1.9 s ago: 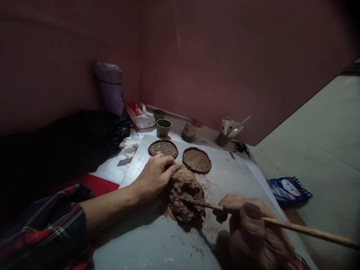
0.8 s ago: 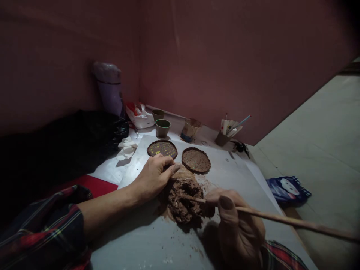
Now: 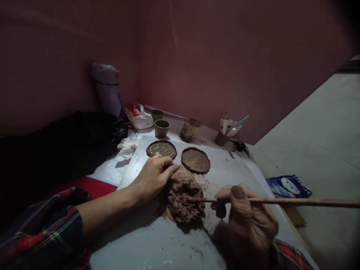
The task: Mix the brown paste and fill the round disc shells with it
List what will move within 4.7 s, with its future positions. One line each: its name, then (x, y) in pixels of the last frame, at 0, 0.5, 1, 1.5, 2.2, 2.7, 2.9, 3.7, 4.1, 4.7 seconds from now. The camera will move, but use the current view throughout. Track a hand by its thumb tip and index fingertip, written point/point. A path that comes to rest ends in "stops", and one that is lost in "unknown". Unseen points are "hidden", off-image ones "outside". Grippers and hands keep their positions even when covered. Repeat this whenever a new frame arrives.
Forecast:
long wooden stick: (276, 201) (270, 206) (278, 203) (303, 197) (281, 196) (281, 195) (261, 193) (307, 203) (297, 199) (269, 196)
left hand: (178, 165)/(173, 175) (178, 165)/(173, 175) (178, 165)/(174, 175) (178, 164)/(174, 173) (177, 158)/(174, 169) (169, 165)/(173, 164) (167, 167)/(174, 164) (177, 160)/(175, 168) stops
right hand: (233, 189)/(219, 207) (226, 192)/(213, 202) (236, 189)/(223, 202) (263, 187)/(242, 200) (251, 186)/(231, 194) (252, 187)/(234, 198) (231, 186)/(218, 197) (248, 188)/(232, 197) (249, 189)/(231, 199) (227, 190)/(216, 206)

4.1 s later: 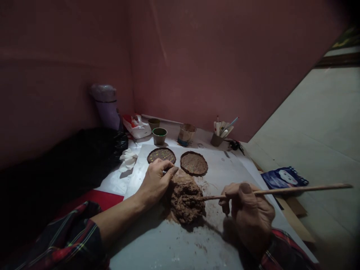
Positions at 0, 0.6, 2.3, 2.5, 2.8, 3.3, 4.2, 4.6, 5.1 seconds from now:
long wooden stick: (276, 191) (255, 192) (273, 193) (256, 183) (254, 183) (254, 184) (254, 186) (254, 187) (250, 190)
right hand: (239, 187)/(225, 197) (221, 190)/(213, 205) (239, 186)/(227, 199) (224, 184)/(216, 196) (224, 185)/(215, 195) unknown

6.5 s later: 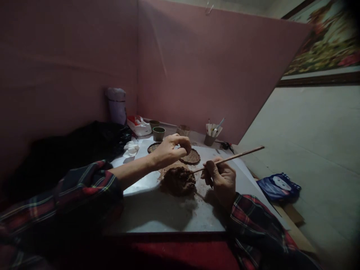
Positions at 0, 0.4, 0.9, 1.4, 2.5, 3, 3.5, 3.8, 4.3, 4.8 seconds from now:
long wooden stick: (228, 160) (228, 161) (229, 160) (229, 158) (228, 158) (227, 160) (231, 156) (229, 157) (235, 157) (237, 157)
left hand: (183, 153)/(188, 158) (185, 161)/(188, 164) (193, 169)/(194, 170) (195, 171)/(195, 172) (194, 172)/(195, 172) (188, 166)/(190, 169) (195, 167)/(197, 168) (196, 172)/(196, 173) (189, 166)/(189, 166) (185, 158)/(188, 162)
right hand: (208, 161)/(208, 169) (209, 161)/(206, 169) (209, 161)/(206, 167) (212, 162)/(204, 165) (207, 162)/(203, 167) (207, 162)/(203, 168) (206, 161)/(206, 167) (206, 160)/(205, 166) (218, 156)/(217, 164) (226, 155)/(221, 161)

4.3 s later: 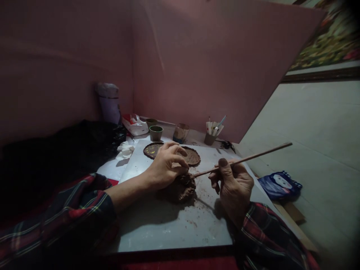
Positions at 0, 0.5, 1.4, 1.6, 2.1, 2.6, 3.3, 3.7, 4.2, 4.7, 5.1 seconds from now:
long wooden stick: (242, 160) (245, 161) (242, 162) (242, 161) (243, 162) (243, 162) (243, 162) (243, 162) (243, 163) (235, 163) (236, 161)
left hand: (188, 169)/(189, 170) (184, 160)/(187, 166) (188, 163)/(188, 171) (189, 171)/(188, 174) (191, 167)/(187, 174) (187, 164)/(186, 171) (187, 162)/(183, 173) (191, 175)/(188, 170) (188, 166)/(187, 173) (186, 172)/(186, 173) (186, 169)/(186, 172)
right hand: (222, 159)/(221, 168) (231, 159)/(226, 165) (222, 163)/(218, 170) (221, 163)/(218, 171) (221, 164)/(218, 171) (220, 164)/(217, 170) (220, 164)/(218, 172) (220, 164)/(217, 171) (220, 164)/(217, 172) (219, 163)/(213, 168) (216, 161)/(215, 170)

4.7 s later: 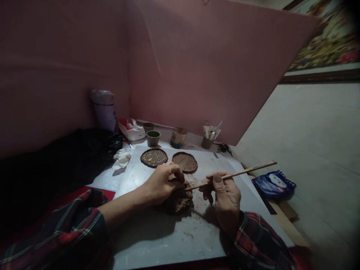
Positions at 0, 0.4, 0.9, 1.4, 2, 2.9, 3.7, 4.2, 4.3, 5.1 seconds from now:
long wooden stick: (231, 175) (232, 174) (231, 173) (229, 171) (227, 171) (208, 169) (208, 168) (207, 170) (207, 169) (209, 167)
lump of brown paste: (178, 198) (179, 196) (179, 195) (179, 195) (179, 195) (179, 193) stops
left hand: (183, 183)/(184, 183) (184, 180)/(184, 183) (184, 181)/(184, 185) (185, 180)/(187, 185) (184, 180)/(184, 182) (185, 176)/(184, 178) (186, 174)/(184, 166) (184, 168)/(183, 172) (184, 166)/(182, 172) (181, 171)/(184, 172)
right hand: (216, 175)/(210, 179) (213, 173)/(212, 181) (213, 172)/(213, 180) (216, 173)/(212, 179) (201, 179)/(202, 181) (205, 170)/(206, 187) (199, 181)/(202, 181) (199, 181)/(197, 184) (198, 181)/(197, 184) (205, 180)/(204, 180)

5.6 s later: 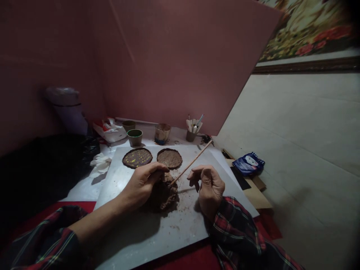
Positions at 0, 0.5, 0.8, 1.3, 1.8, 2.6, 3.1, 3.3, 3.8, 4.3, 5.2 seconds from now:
left hand: (165, 172)/(169, 172) (169, 180)/(171, 180) (169, 180)/(172, 180) (166, 176)/(162, 186) (168, 179)/(169, 181) (167, 178)/(171, 179) (170, 185)/(175, 186) (171, 186)/(175, 184) (164, 175)/(165, 176) (167, 179)/(169, 179) (162, 167)/(165, 165)
right hand: (205, 170)/(194, 173) (194, 173)/(183, 181) (190, 177)/(181, 186) (184, 180)/(178, 188) (177, 184)/(175, 186) (177, 183)/(173, 185) (174, 186)/(168, 188) (177, 185)/(170, 189) (166, 177)/(163, 179) (167, 179)/(165, 180) (172, 181)/(166, 180)

